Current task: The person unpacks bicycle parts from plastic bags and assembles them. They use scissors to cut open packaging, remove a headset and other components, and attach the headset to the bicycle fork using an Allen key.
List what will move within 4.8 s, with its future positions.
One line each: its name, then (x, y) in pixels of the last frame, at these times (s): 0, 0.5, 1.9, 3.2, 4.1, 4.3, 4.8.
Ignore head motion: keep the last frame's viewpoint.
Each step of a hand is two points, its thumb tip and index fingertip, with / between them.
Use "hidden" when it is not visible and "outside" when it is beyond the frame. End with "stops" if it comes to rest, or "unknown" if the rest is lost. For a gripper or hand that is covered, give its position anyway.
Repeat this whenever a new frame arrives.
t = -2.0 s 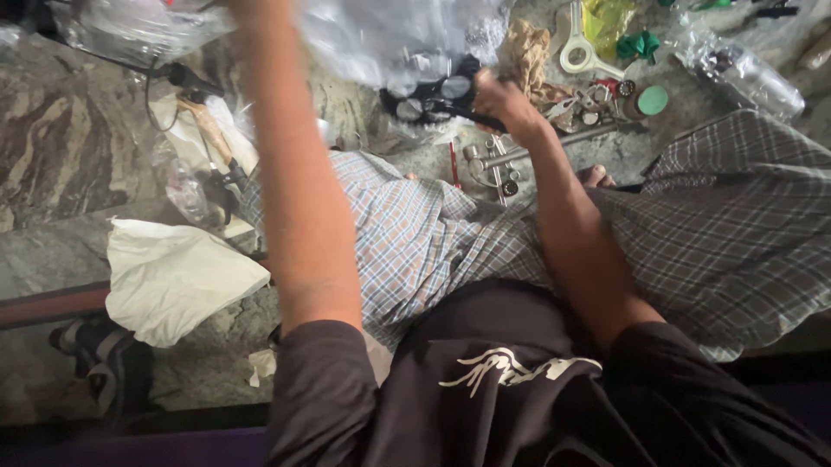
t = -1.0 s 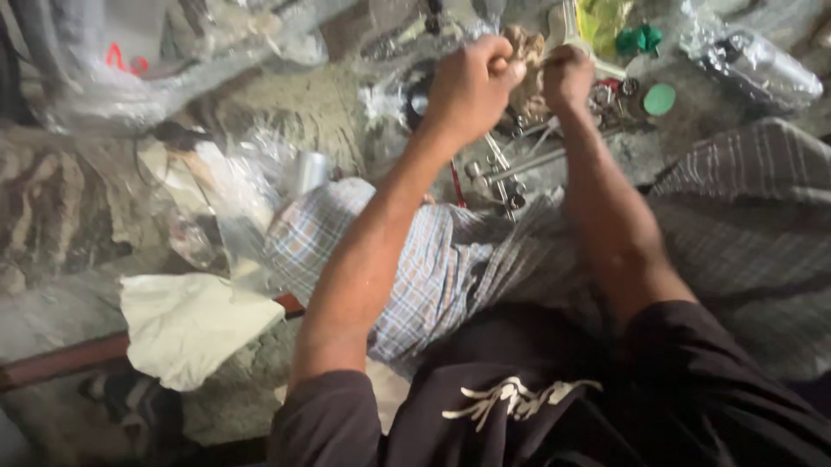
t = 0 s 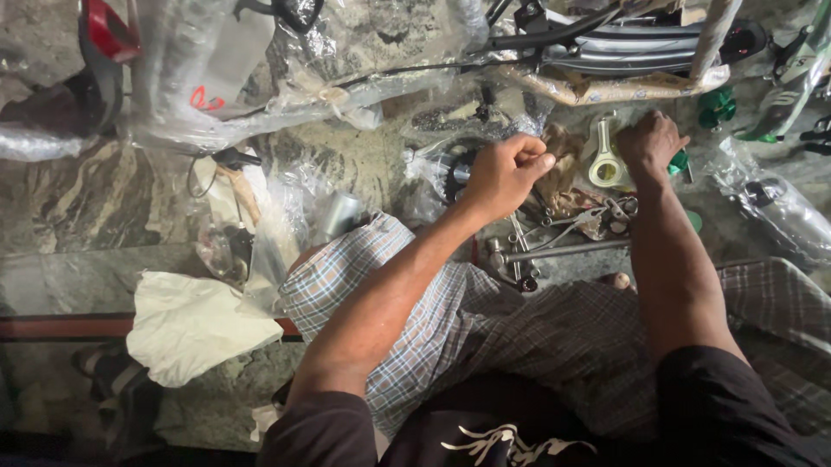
black crank arm: hidden hidden hidden (518, 209) (494, 191) (492, 199) (304, 80)
small metal cotter pin: hidden (577, 170) (521, 207) hidden hidden hidden hidden
left hand: (549, 160)/(541, 152) (566, 177)/(560, 162) (521, 183)/(507, 193) (510, 186)/(496, 191) (507, 168)/(504, 171) (511, 159)/(512, 158) (335, 98)/(339, 64)
right hand: (631, 132)/(638, 127) (585, 168)/(587, 153) (537, 216)/(532, 207) (524, 218)/(528, 209) (491, 220)/(491, 224) (498, 211)/(498, 206) outside/(702, 5)

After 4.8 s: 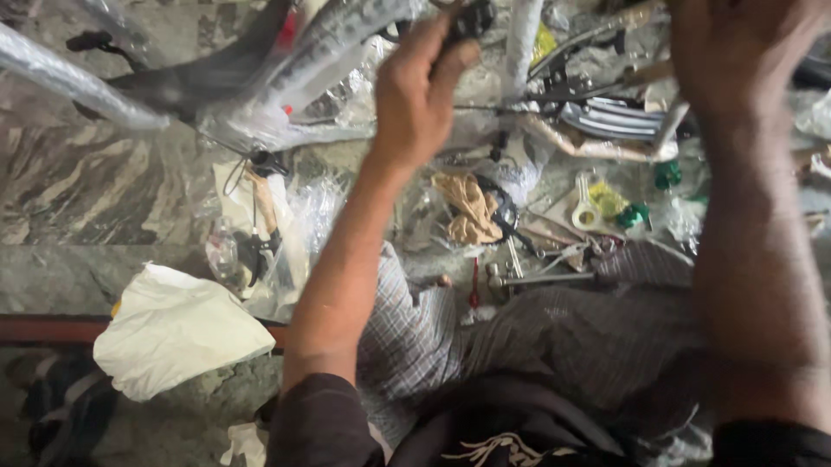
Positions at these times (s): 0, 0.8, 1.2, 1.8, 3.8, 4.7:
black crank arm: (461, 29) outside outside outside outside outside
plastic-wrapped bicycle frame: (377, 78) outside outside stops
left hand: (471, 46)/(471, 30) outside outside outside outside outside
right hand: (700, 6)/(692, 26) outside outside outside outside outside

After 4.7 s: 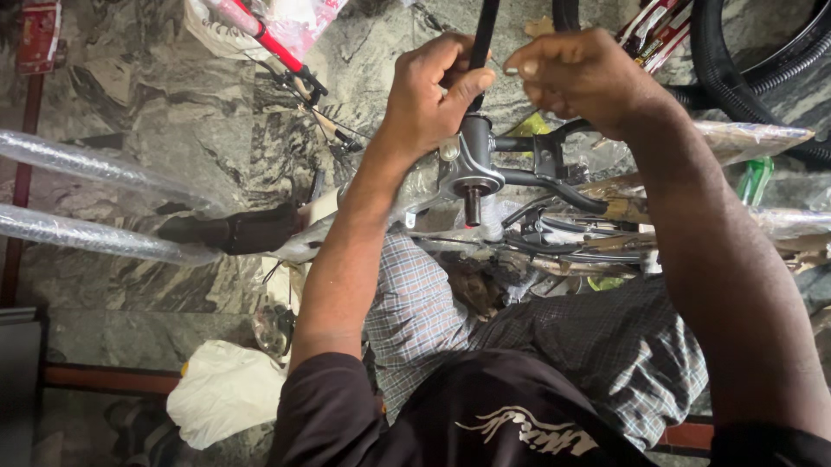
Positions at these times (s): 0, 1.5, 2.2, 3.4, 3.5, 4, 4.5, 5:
black crank arm: (484, 32) (500, 35) (496, 52) hidden hidden hidden hidden (524, 77)
small metal cotter pin: (513, 70) (505, 98) (497, 119) hidden hidden hidden hidden (540, 85)
left hand: (494, 75)/(481, 60) (509, 78)/(488, 62) (517, 80)/(502, 75) (608, 307)/(615, 296) (601, 299)/(605, 298) (566, 340)/(570, 334) (608, 331)/(612, 318) (536, 330)/(552, 308)
right hand: (529, 74)/(513, 72) (527, 105)/(527, 108) (499, 108)/(513, 108) (645, 291)/(644, 287) (636, 295)/(633, 296) (596, 330)/(599, 332) (577, 351)/(581, 336) (560, 366)/(567, 367)

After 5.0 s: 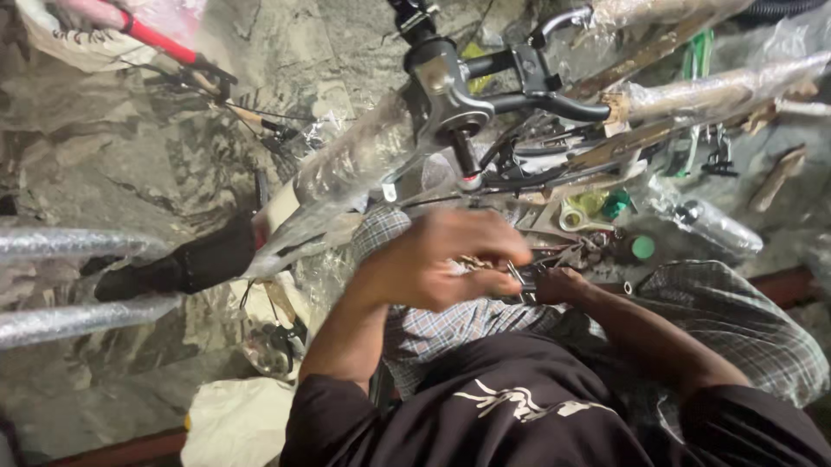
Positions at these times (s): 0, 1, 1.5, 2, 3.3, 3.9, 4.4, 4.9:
black crank arm: (408, 10) outside outside outside outside outside outside outside
metal-handled hammer: hidden outside outside (605, 47) (607, 61) (623, 77) (804, 67) (560, 40)
left hand: (509, 288)/(518, 259) outside outside outside outside outside outside outside
right hand: (543, 293)/(549, 290) (828, 122)/outside outside (605, 97)/(596, 40) (603, 38)/outside (613, 26)/outside outside (551, 26)/outside

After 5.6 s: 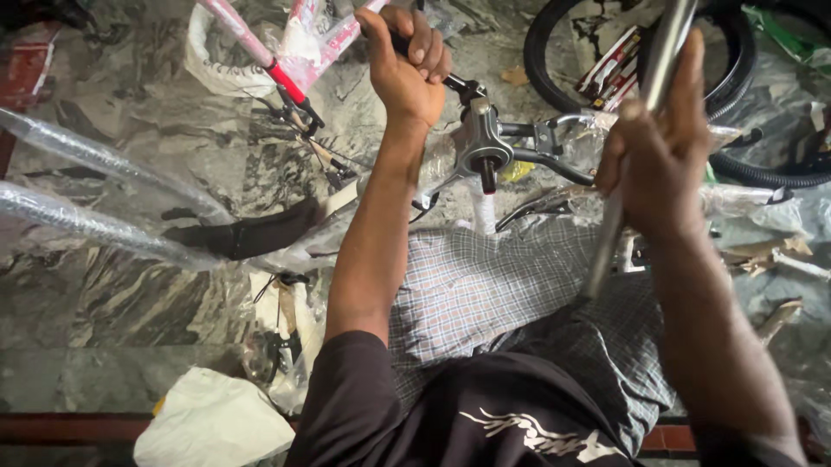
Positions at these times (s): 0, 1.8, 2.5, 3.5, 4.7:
black crank arm: (428, 67) (497, 72) (539, 79) (490, 80) (488, 83)
metal-handled hammer: (645, 110) (523, 309) (533, 295) stops
left hand: (354, 20)/(404, 31) (508, 40)/(508, 62) (493, 34)/(504, 71) (478, 27)/(501, 79) (473, 29)/(506, 71)
right hand: (634, 107)/(689, 35) (510, 306)/(521, 307) (574, 231)/(555, 224) (495, 64)/(496, 68) (498, 77)/(496, 65)

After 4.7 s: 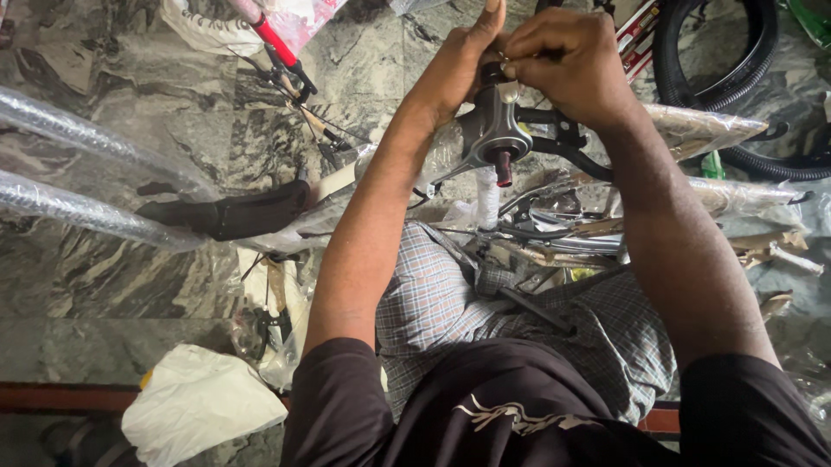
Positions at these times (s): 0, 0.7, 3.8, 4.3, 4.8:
black crank arm: (500, 71) (532, 70) (563, 66) (575, 64) (559, 75)
left hand: (488, 9)/(520, 56) (475, 8)/(516, 43) (499, 53)/(498, 56) (510, 17)/(521, 65) (519, 17)/(523, 75)
right hand: (512, 65)/(511, 52) (551, 16)/(526, 11) (535, 287)/(534, 285) (543, 293)/(541, 290) (648, 174)/(605, 188)

